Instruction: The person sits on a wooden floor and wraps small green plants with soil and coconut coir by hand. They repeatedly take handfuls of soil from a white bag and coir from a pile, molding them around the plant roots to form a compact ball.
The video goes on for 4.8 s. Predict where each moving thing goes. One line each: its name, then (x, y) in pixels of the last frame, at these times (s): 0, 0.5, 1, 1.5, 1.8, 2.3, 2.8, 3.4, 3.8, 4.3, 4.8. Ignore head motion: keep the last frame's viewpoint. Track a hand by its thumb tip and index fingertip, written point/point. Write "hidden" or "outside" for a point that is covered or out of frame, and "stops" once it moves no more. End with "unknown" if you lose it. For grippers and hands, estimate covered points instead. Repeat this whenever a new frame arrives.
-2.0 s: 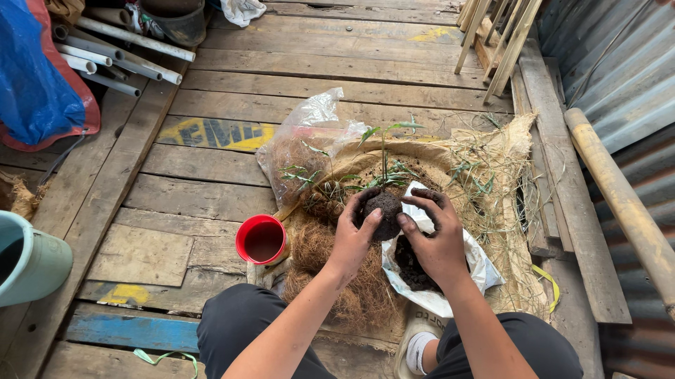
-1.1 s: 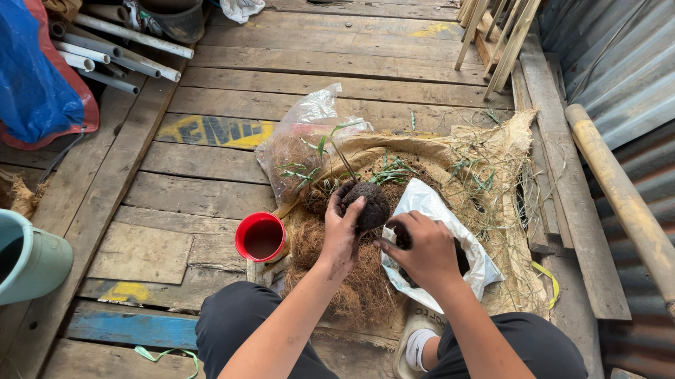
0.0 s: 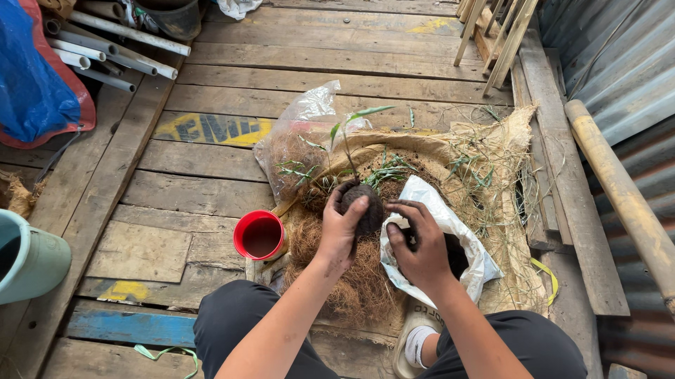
soil ball with green seedling: (362, 207) (373, 228) (385, 235) (373, 232) (360, 225) (366, 229) (364, 230) (361, 228) (352, 218) (351, 218) (355, 223)
left hand: (365, 200)/(358, 185) (375, 217)/(368, 198) (355, 217)/(369, 194) (355, 208)/(377, 215) (334, 203)/(365, 202) (342, 203)/(371, 202) (336, 207)/(370, 210) (338, 204)/(368, 205) (328, 194)/(354, 195) (327, 196)/(356, 196) (330, 198)/(361, 202)
right hand: (392, 228)/(391, 208) (393, 219)/(376, 207) (373, 235)/(376, 224) (361, 241)/(373, 204) (411, 219)/(408, 209) (410, 260)/(420, 253) (406, 268)/(421, 249) (420, 263)/(429, 257) (429, 244)/(440, 251) (417, 252)/(424, 245) (428, 251)/(429, 239)

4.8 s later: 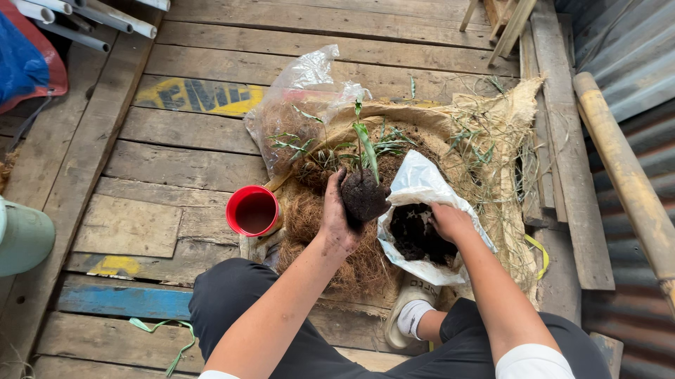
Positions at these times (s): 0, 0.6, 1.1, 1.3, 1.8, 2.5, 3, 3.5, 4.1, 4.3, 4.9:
soil ball with green seedling: (364, 196) (364, 196) (373, 196) (364, 199) (376, 203) (378, 206) (379, 209) (382, 208) (402, 221) (404, 220) (380, 199)
handful of dark soil: hidden (430, 185) (402, 200) (390, 204) (419, 212) (425, 219) (434, 214) (440, 198) hidden hidden hidden
left hand: (338, 170)/(370, 174) (341, 172)/(373, 176) (349, 177)/(368, 180) (342, 180)/(360, 185) (353, 179)/(371, 183) (355, 182)/(373, 186) (357, 185)/(382, 190) (363, 182)/(389, 185) (386, 192)/(408, 197) (387, 195)/(407, 199) (354, 181)/(371, 180)
right hand: (431, 220)/(432, 209) (419, 191)/(421, 187) (395, 200)/(394, 178) (382, 208)/(381, 182) (403, 213)/(404, 186) (403, 210)/(411, 193) (413, 213)/(419, 200) (450, 195)/(447, 183) (447, 195)/(426, 169) (423, 199)/(418, 170) (400, 211)/(402, 188)

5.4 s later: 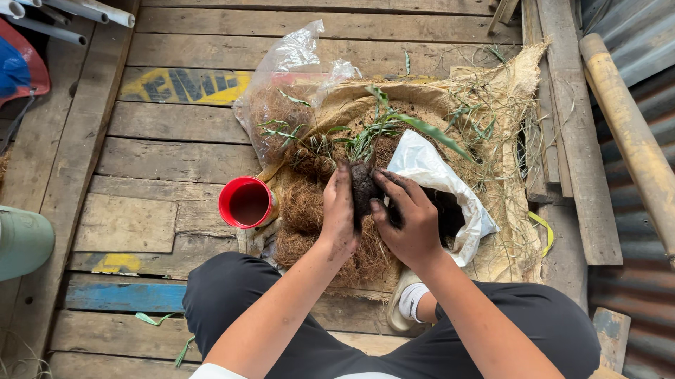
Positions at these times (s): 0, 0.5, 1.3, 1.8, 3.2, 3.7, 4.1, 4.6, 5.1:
soil ball with green seedling: (365, 187) (363, 187) (428, 184) (423, 180) (372, 186) (398, 183) (387, 175) (382, 173) (368, 169)
left hand: (341, 165)/(360, 170) (348, 163)/(352, 160) (410, 218)/(396, 172) (409, 218)/(399, 163) (359, 173)/(376, 186) (317, 163)/(333, 158) (286, 163)/(304, 156) (277, 174)/(294, 169) (262, 170)/(283, 161)
right hand: (375, 201)/(377, 175) (386, 203)/(389, 171) (461, 163)/(417, 160) (456, 169)/(409, 166) (366, 199)/(383, 171) (387, 203)/(410, 187) (386, 208)/(407, 194) (392, 209)/(414, 201) (323, 265)/(331, 231)

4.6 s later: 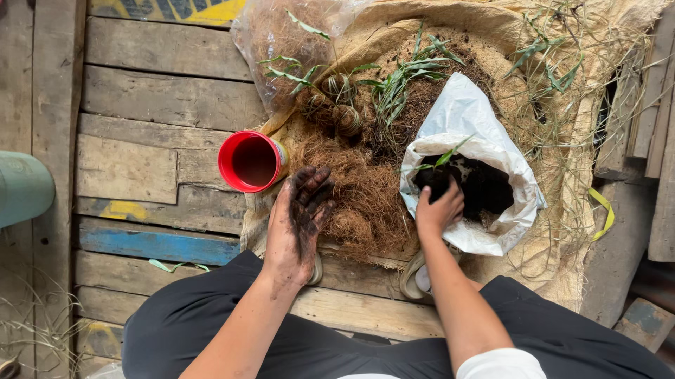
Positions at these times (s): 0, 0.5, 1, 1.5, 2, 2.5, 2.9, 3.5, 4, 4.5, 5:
soil ball with green seedling: (433, 181) (427, 203) stops
clump of brown coconut coir: (366, 205) (366, 205) (373, 197) (368, 203) (378, 216) (409, 237) (402, 211) (386, 210) (395, 223) (416, 209) (392, 199)
left hand: (286, 183)/(309, 170) (264, 180)/(293, 163) (262, 172)/(296, 159) (272, 173)/(301, 157) (284, 172)/(310, 159) (292, 170)/(311, 157) (339, 187)/(370, 192) (342, 184)/(386, 188) (352, 192)/(375, 186) (333, 196)/(371, 179) (393, 246)/(367, 188)
right hand: (426, 187)/(455, 180) (340, 251)/(350, 211) (362, 230)/(365, 211) (374, 221)/(374, 203) (388, 228)/(390, 208) (426, 238)/(424, 218) (421, 221)/(424, 185) (425, 225)/(435, 185) (421, 241)/(417, 211) (446, 208)/(455, 187) (408, 226)/(421, 197)

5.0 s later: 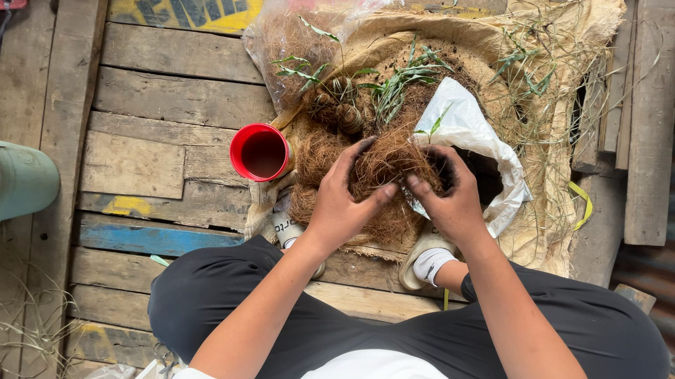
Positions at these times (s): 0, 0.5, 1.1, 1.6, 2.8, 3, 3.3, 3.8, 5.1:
clump of brown coconut coir: (392, 168) (395, 178) (400, 180) (388, 170) (378, 172) (374, 179) (376, 181) (394, 162) (368, 158)
left hand: (396, 191)/(371, 143) (378, 185)/(382, 151) (393, 194)/(364, 131) (367, 176)/(362, 142) (356, 177)/(356, 141) (344, 182)/(355, 148) (353, 181)/(369, 140) (382, 190)/(350, 124) (346, 166)/(345, 130)
right hand: (409, 179)/(420, 153) (410, 180)/(412, 152) (415, 174)/(419, 154) (396, 181)/(412, 148) (386, 186)/(396, 160) (394, 206)/(403, 155) (384, 211)/(399, 144) (417, 161)/(425, 141) (400, 188)/(412, 178)

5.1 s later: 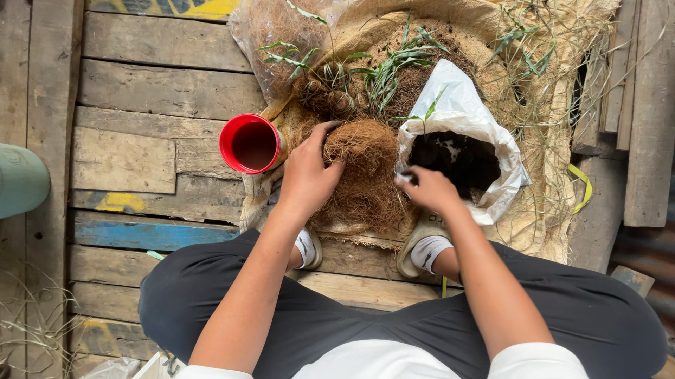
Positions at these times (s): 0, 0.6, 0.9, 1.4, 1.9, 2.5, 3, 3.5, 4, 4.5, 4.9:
clump of brown coconut coir: (361, 149) (363, 147) (359, 148) (372, 171) (402, 146) (375, 149) (373, 167) (370, 171) (374, 173) (381, 166) (374, 173)
left hand: (339, 159)/(336, 121) (341, 155)/(337, 120) (339, 154)/(330, 118) (376, 182)/(356, 122) (343, 146)/(311, 113) (352, 157)/(342, 134) (357, 179)/(358, 135) (355, 186)/(363, 137) (352, 184)/(364, 150) (377, 192)/(354, 131) (357, 189)/(368, 157)
right hand: (397, 177)/(410, 167) (380, 202)/(383, 198) (397, 167)/(400, 160) (386, 188)/(383, 147) (425, 154)/(432, 131) (390, 172)/(417, 122) (394, 178)/(386, 147) (394, 185)/(379, 158) (384, 181)/(389, 138) (397, 167)/(397, 147) (378, 182)/(380, 142)

